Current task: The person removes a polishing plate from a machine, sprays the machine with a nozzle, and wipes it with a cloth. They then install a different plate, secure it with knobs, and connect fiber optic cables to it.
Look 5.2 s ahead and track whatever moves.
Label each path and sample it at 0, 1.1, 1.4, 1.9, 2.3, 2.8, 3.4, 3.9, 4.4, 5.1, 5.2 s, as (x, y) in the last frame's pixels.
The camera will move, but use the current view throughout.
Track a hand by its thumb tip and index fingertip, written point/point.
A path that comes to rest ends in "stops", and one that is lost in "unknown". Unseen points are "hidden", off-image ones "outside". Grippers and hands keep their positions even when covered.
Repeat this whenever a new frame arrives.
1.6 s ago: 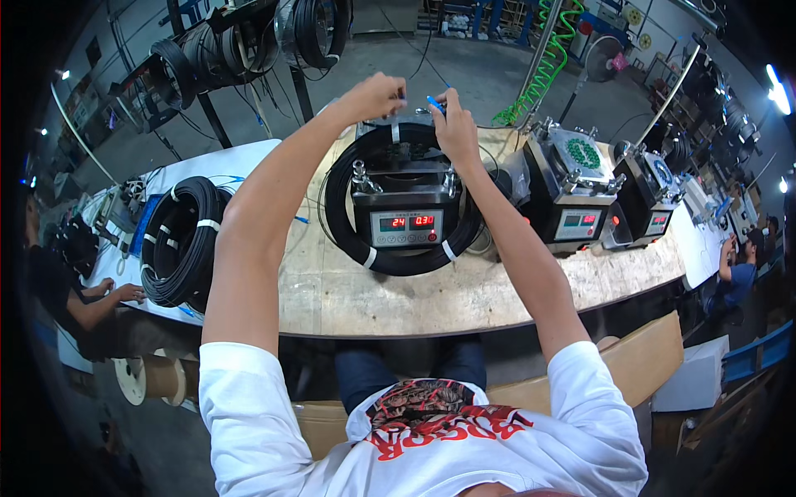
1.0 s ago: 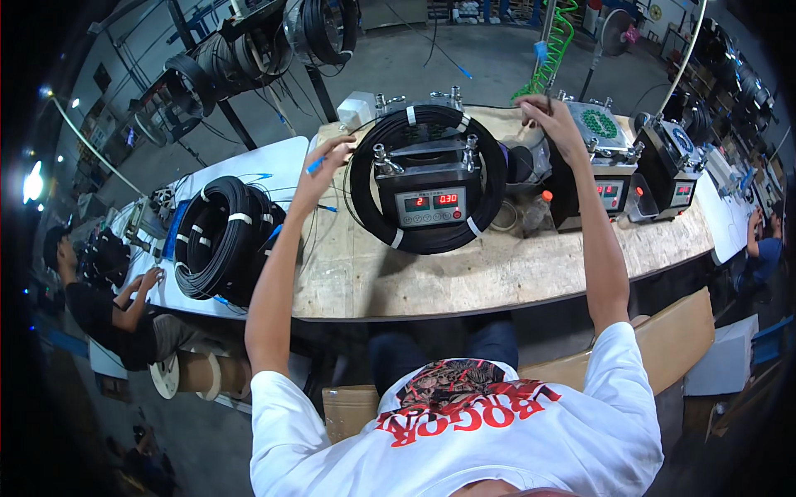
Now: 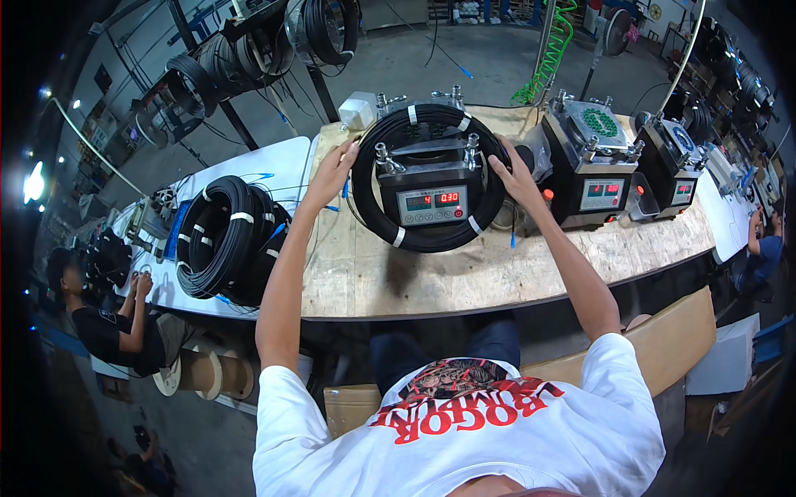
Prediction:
black fiber optic cable coil: (429, 178) (441, 302) stops
square metal polishing plate with green sockets: (425, 130) (425, 130) (425, 130) (425, 130) (424, 123) (408, 101) (387, 84) (379, 82) (378, 83) (402, 77) (393, 81)
metal spray gun on green hose: hidden hidden hidden hidden hidden hidden hidden hidden hidden (564, 87) (538, 86)
left hand: (357, 151)/(349, 135) (390, 287)/(378, 259) (395, 291)/(382, 267) (379, 232)/(373, 237) (387, 122)/(385, 123) (388, 128)/(382, 120) (375, 117)/(364, 126) (365, 100)/(351, 105) (370, 114)/(360, 98) (386, 111)/(378, 94) (379, 115)/(371, 98)
right hand: (493, 158)/(499, 134) (486, 269)/(494, 250) (483, 277)/(495, 263) (489, 217)/(495, 216) (461, 109)/(463, 122) (434, 82)/(435, 87) (453, 98)/(448, 95) (450, 100)/(445, 100) (496, 77)/(491, 78) (543, 91)/(549, 89) (526, 89)/(534, 88)

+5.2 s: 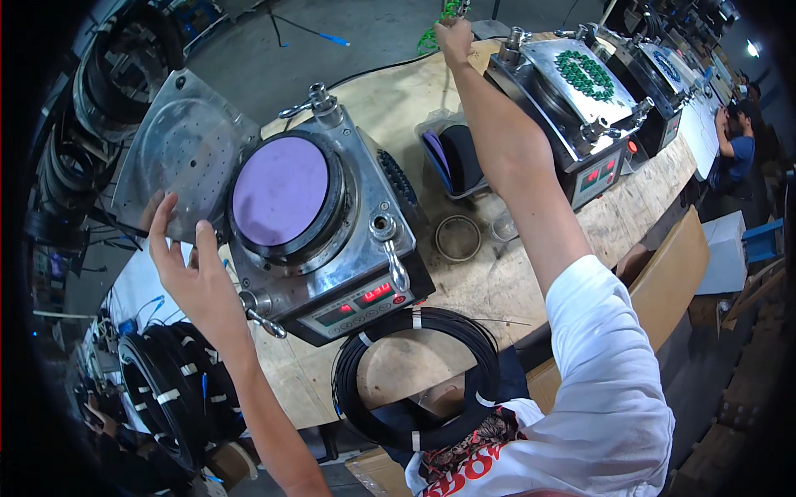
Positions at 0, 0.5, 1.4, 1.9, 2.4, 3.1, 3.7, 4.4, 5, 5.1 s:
square metal polishing plate with green sockets: (184, 155) (186, 146) (183, 146) (181, 157) (187, 143) (167, 168) (163, 179) stops
metal spray gun on green hose: (455, 17) (423, 75) (373, 111) (319, 173) (309, 158) (303, 110) (432, 140) (357, 100) (337, 112) (326, 127)
purple polishing disc: (281, 190) (281, 190) (281, 190) (281, 190) (281, 190) (281, 190) (299, 164) (223, 165) (173, 190) (177, 193)
left hand: (199, 224)/(177, 196) (208, 211)/(181, 189) (195, 203)/(177, 189) (187, 215)/(182, 198) (202, 209)/(185, 188) (187, 223)/(157, 214) (300, 198)/(308, 159) (223, 196)/(218, 149) (186, 217)/(138, 169) (188, 214)/(135, 167)
right hand: (439, 26)/(449, 21) (400, 51)/(405, 58) (346, 82)/(327, 54) (301, 129)/(301, 106) (287, 111)/(289, 88) (304, 70)/(314, 40) (420, 76)/(402, 54) (339, 56)/(340, 48) (333, 77)/(346, 64) (325, 90)/(334, 78)

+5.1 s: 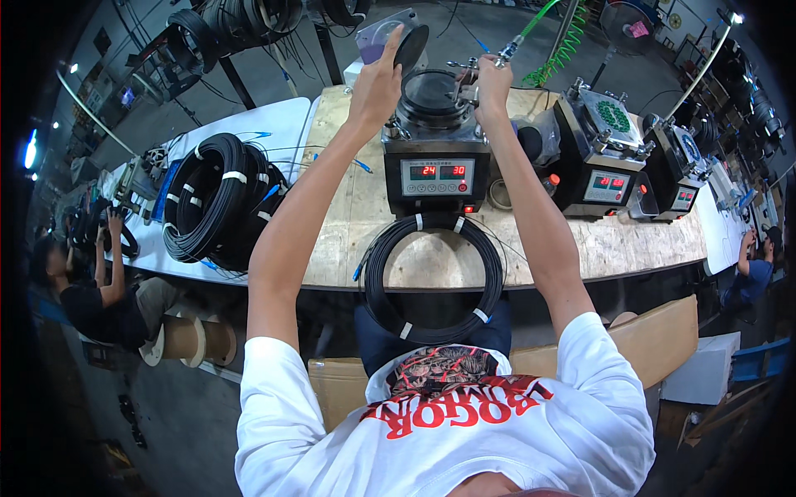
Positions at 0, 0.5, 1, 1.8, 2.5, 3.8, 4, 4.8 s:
square metal polishing plate with green sockets: (387, 42) (387, 42) (387, 42) (387, 42) (403, 42) (397, 47) stops
metal spray gun on green hose: (475, 77) (523, 98) (532, 109) (527, 113) (546, 78) hidden hidden hidden
purple polishing disc: (410, 51) (437, 92) (445, 90) (441, 89) stops
small clear bottle with orange cap: (549, 186) (549, 186) (549, 186) (549, 186) (549, 186) (549, 186) (558, 196) (472, 71)
left hand: (401, 65)/(404, 27) (427, 110)/(438, 99) (440, 104)/(446, 77) (442, 107)/(449, 97) (391, 65)/(377, 52) (389, 75)/(371, 60) (389, 75)/(371, 60) (395, 81)/(379, 65)
right hand: (484, 61)/(489, 59) (531, 72)/(532, 67) (540, 83)/(539, 75) (532, 89)/(529, 83) (543, 60)/(547, 63) (542, 208)/(554, 193) (533, 200)/(552, 190) (492, 74)/(477, 56)

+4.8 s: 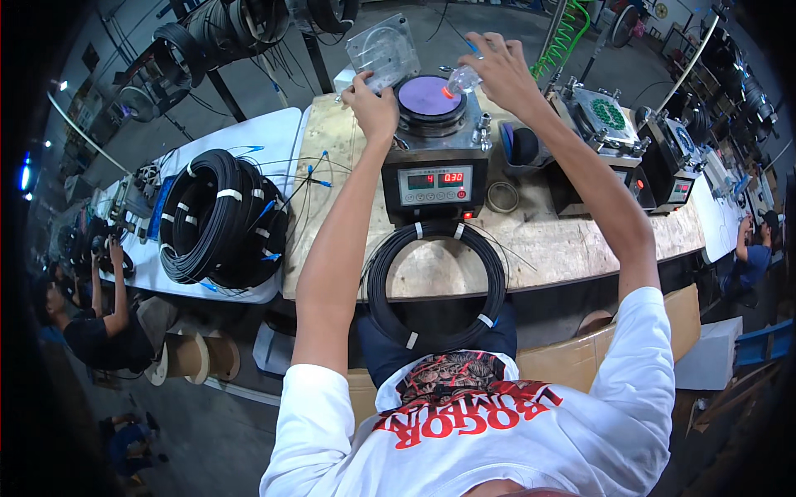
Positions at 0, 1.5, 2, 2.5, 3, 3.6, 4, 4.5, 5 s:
square metal polishing plate with green sockets: (383, 52) (380, 55) (378, 55) (378, 55) (384, 47) (427, 71) (429, 91) (427, 96) (429, 98)
small clear bottle with orange cap: (465, 80) (457, 78) (532, 180) (537, 197) (536, 205) stops
left hand: (383, 90)/(366, 74) (375, 92)/(361, 78) (372, 92)/(348, 74) (372, 91)/(369, 82) (373, 76)/(375, 61) (394, 93)/(377, 70) (390, 101)/(382, 92) (393, 110)/(380, 102) (393, 111)/(382, 104)
right hand: (482, 78)/(466, 61) (468, 90)/(467, 70) (524, 183)/(540, 170) (536, 181)/(553, 165) (441, 48)/(433, 47) (468, 76)/(471, 60) (466, 97)/(469, 81) (465, 103)/(466, 90) (465, 104)/(463, 95)

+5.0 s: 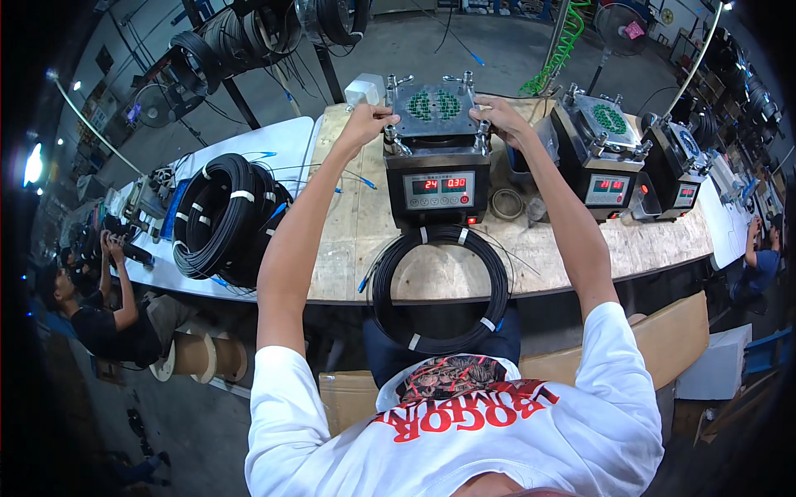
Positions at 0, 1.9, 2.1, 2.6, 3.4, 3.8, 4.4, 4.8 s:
black fiber optic cable coil: (440, 288) (440, 288) (440, 288) (436, 290) (586, 256) (638, 188) (626, 151) (631, 155)
left hand: (399, 120)/(389, 113) (405, 91)/(405, 75) (368, 140)/(367, 124) (394, 273)/(381, 248) (522, 236)/(519, 195) (593, 164)/(587, 127) (576, 134)/(560, 116) (547, 150)/(539, 146)
right hand: (467, 113)/(466, 104) (457, 89)/(452, 77) (491, 125)/(485, 111) (479, 264)/(487, 239) (608, 235)/(621, 212) (651, 171)/(656, 160) (630, 138)/(628, 133) (648, 159)/(640, 145)

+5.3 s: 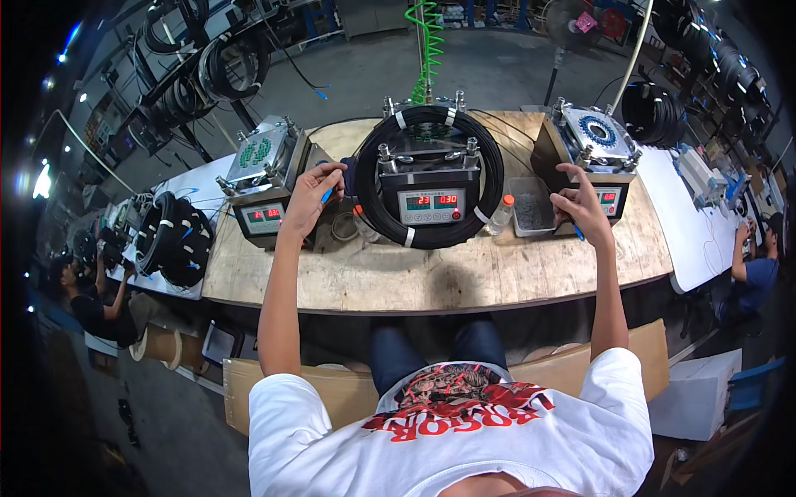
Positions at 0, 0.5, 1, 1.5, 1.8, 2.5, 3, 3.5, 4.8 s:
black fiber optic cable coil: (428, 176) (428, 179) (427, 170) (424, 163) (422, 160) (424, 153) (422, 151) (421, 155) (425, 162)
left hand: (337, 172)/(345, 166) (406, 176)/(414, 159) (348, 146)/(351, 139) (362, 122)/(367, 114) (333, 96)/(344, 91) (396, 89)/(397, 90) (398, 100)/(395, 98) (394, 104)/(399, 98) (421, 112)/(422, 104)
right hand: (555, 196)/(555, 177) (473, 177)/(470, 165) (456, 92)/(460, 87) (485, 109)/(479, 98) (488, 81)/(474, 71) (449, 95)/(441, 90) (443, 107)/(443, 107) (444, 112)/(441, 107) (446, 105)/(450, 104)

